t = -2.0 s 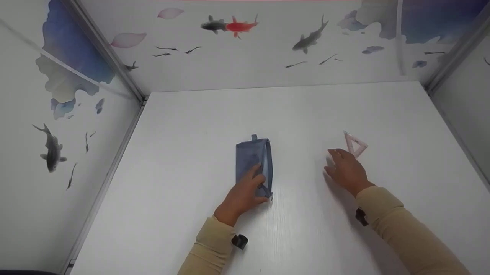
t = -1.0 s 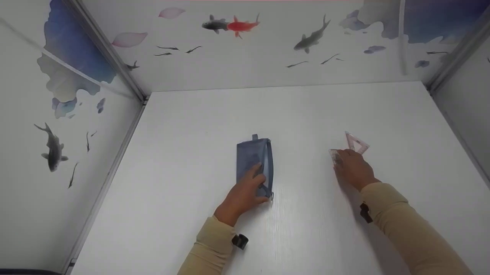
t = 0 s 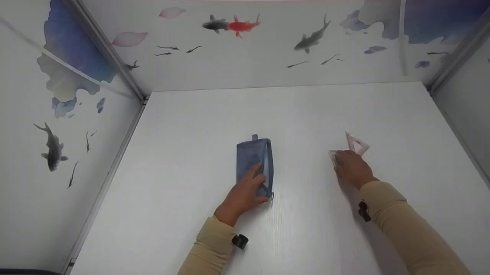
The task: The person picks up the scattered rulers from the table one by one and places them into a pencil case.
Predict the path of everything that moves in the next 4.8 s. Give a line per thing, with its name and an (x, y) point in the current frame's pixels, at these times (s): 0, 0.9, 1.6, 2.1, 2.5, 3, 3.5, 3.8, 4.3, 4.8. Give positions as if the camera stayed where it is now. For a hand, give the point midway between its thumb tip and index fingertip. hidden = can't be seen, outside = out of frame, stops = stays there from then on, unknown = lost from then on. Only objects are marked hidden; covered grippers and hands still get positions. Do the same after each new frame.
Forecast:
clear plastic ruler: (335, 160) (335, 162) (334, 163) (335, 168) (334, 169) (334, 170) (334, 170) (334, 169) (329, 168) (321, 168)
right hand: (338, 160) (339, 163) (338, 163) (339, 164) (340, 165) (341, 165) (342, 164) (340, 162) (336, 161) (327, 160)

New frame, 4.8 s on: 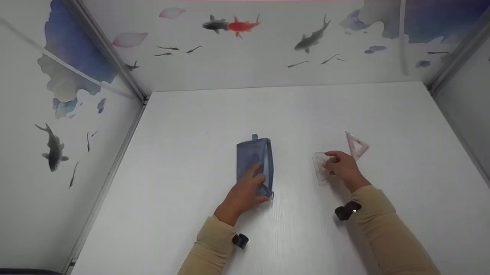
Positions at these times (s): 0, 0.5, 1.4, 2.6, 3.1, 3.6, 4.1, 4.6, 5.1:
clear plastic ruler: (321, 168) (311, 168) (293, 170) (277, 169) (270, 169) hidden hidden hidden hidden
right hand: (327, 160) (317, 160) (300, 160) (281, 161) (276, 162) (272, 165) (272, 166) (270, 166) (274, 164)

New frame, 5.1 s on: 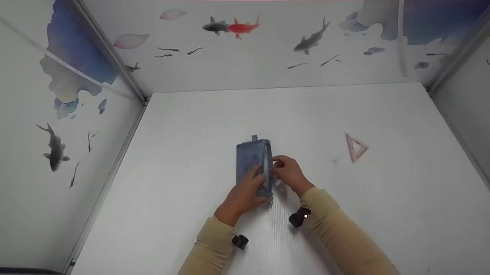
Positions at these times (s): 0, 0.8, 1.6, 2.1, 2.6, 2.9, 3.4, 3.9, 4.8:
right hand: (274, 165) (285, 164) (299, 163) (308, 161) (317, 157) (321, 156) (334, 151) (346, 150) (357, 148)

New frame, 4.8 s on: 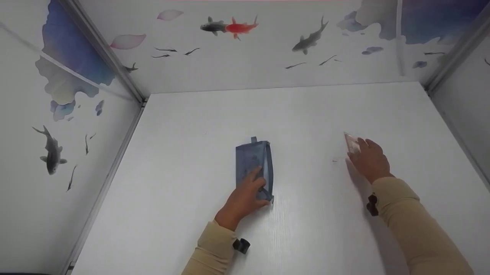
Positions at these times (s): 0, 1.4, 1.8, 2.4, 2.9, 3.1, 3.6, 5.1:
pink triangle ruler: (353, 144) (354, 144) (354, 145) (353, 145) (353, 145) (352, 147) (351, 149) (353, 155)

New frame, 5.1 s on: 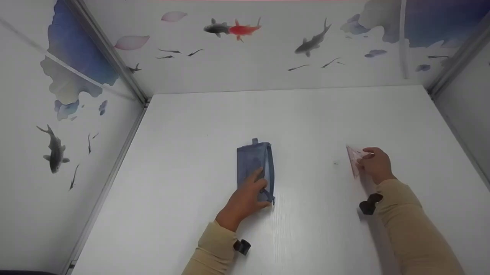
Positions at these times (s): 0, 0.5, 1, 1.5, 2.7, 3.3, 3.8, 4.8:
pink triangle ruler: (355, 158) (353, 160) (346, 161) (337, 162) (313, 164) (303, 165) (295, 166) (285, 171)
right hand: (363, 156) (361, 156) (355, 156) (345, 157) (322, 157) (312, 158) (304, 160) (293, 164)

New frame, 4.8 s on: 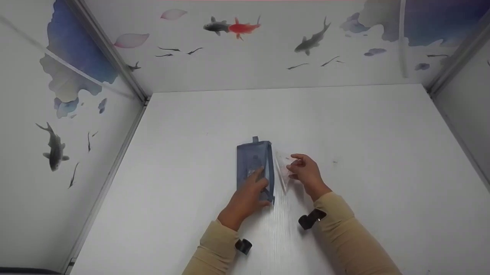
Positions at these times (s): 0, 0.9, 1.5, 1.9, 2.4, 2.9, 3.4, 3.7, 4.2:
pink triangle ruler: (284, 169) (275, 171) (271, 172) hidden hidden hidden hidden hidden hidden
right hand: (293, 162) (281, 164) (278, 166) (276, 168) (274, 170) (274, 171) (278, 169) (282, 169) (293, 170)

